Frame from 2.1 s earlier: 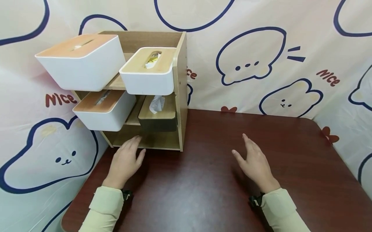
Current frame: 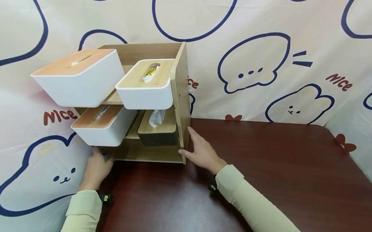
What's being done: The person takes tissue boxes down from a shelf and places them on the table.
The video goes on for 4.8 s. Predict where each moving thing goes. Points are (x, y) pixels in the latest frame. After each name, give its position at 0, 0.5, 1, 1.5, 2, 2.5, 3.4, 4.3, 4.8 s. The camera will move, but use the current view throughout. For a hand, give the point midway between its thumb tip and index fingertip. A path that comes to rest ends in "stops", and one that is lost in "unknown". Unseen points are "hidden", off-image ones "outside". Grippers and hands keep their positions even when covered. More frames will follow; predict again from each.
wooden shelf unit: (138, 110) (138, 110) (138, 110) (140, 110) (144, 111) (147, 112) (156, 113) (169, 111) (179, 112)
shallow white tissue box with pale bamboo lid: (146, 84) (146, 84) (146, 85) (147, 86) (153, 86) (161, 86) (176, 87) (197, 87) (210, 88)
left hand: (102, 149) (102, 148) (101, 148) (102, 148) (105, 149) (110, 148) (119, 150) (131, 149) (139, 150)
right hand: (180, 138) (177, 135) (178, 134) (179, 134) (183, 136) (188, 137) (199, 138) (211, 140) (219, 142)

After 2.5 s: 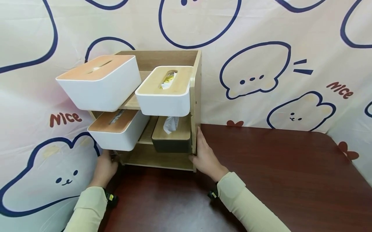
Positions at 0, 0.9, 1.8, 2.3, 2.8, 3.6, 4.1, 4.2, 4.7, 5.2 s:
wooden shelf unit: (151, 116) (160, 117) (173, 115) (183, 116) (194, 116) (208, 116) (217, 116) (219, 115) (226, 115) (231, 115)
shallow white tissue box with pale bamboo lid: (165, 91) (181, 92) (201, 93) (215, 93) (228, 94) (247, 94) (259, 95) (262, 95) (270, 95) (276, 94)
left hand: (113, 151) (122, 153) (134, 152) (141, 153) (149, 153) (160, 151) (167, 154) (169, 153) (175, 153) (180, 153)
right hand: (190, 141) (200, 142) (213, 144) (221, 146) (229, 149) (242, 152) (252, 153) (253, 153) (260, 154) (266, 154)

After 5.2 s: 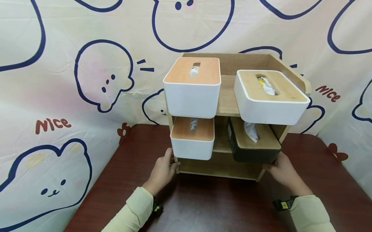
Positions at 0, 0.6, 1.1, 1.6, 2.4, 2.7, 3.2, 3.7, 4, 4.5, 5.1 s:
wooden shelf unit: (226, 118) (230, 118) (232, 118) stops
shallow white tissue box with pale bamboo lid: (270, 97) (275, 97) stops
left hand: (175, 157) (179, 158) (181, 158) (181, 158) (181, 157) (181, 157) (181, 157) (183, 154) (182, 155) (180, 157) (182, 159)
right hand: (261, 156) (265, 155) (267, 155) (268, 154) (267, 154) (267, 154) (267, 153) (267, 153) (282, 146) (301, 130) (305, 111)

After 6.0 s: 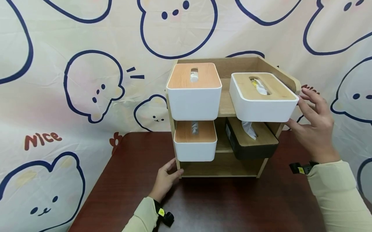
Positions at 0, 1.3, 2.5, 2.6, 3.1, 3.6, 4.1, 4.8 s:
shallow white tissue box with pale bamboo lid: (263, 97) (259, 98) (253, 98) (251, 99) (249, 98) (251, 94) (252, 92) (255, 85)
right hand: (284, 106) (278, 101) (269, 102) (268, 104) (265, 107) (266, 102) (270, 101) (275, 93)

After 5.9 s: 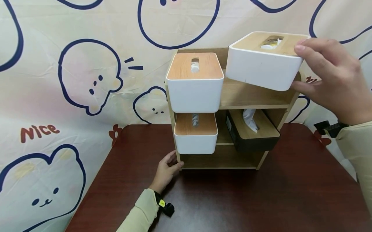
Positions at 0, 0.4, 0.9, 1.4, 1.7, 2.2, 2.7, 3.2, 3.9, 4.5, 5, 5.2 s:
shallow white tissue box with pale bamboo lid: (267, 61) (271, 57) (283, 54) (302, 48) (311, 47) (322, 44) (328, 43) (331, 45) (334, 52) (336, 58) (335, 64) (335, 69)
right hand: (285, 61) (291, 61) (307, 59) (316, 55) (320, 54) (326, 51) (333, 47) (336, 48) (339, 56) (341, 62) (339, 72) (339, 75)

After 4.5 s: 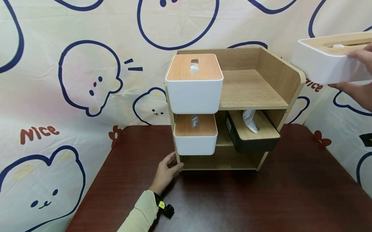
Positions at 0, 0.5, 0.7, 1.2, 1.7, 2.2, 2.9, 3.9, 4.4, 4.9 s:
shallow white tissue box with pale bamboo lid: (334, 59) (333, 65) (333, 69) (332, 76) (332, 81) (332, 85) (331, 92) (329, 99) (328, 102) (327, 105)
right hand: (340, 62) (338, 72) (337, 76) (331, 81) unknown

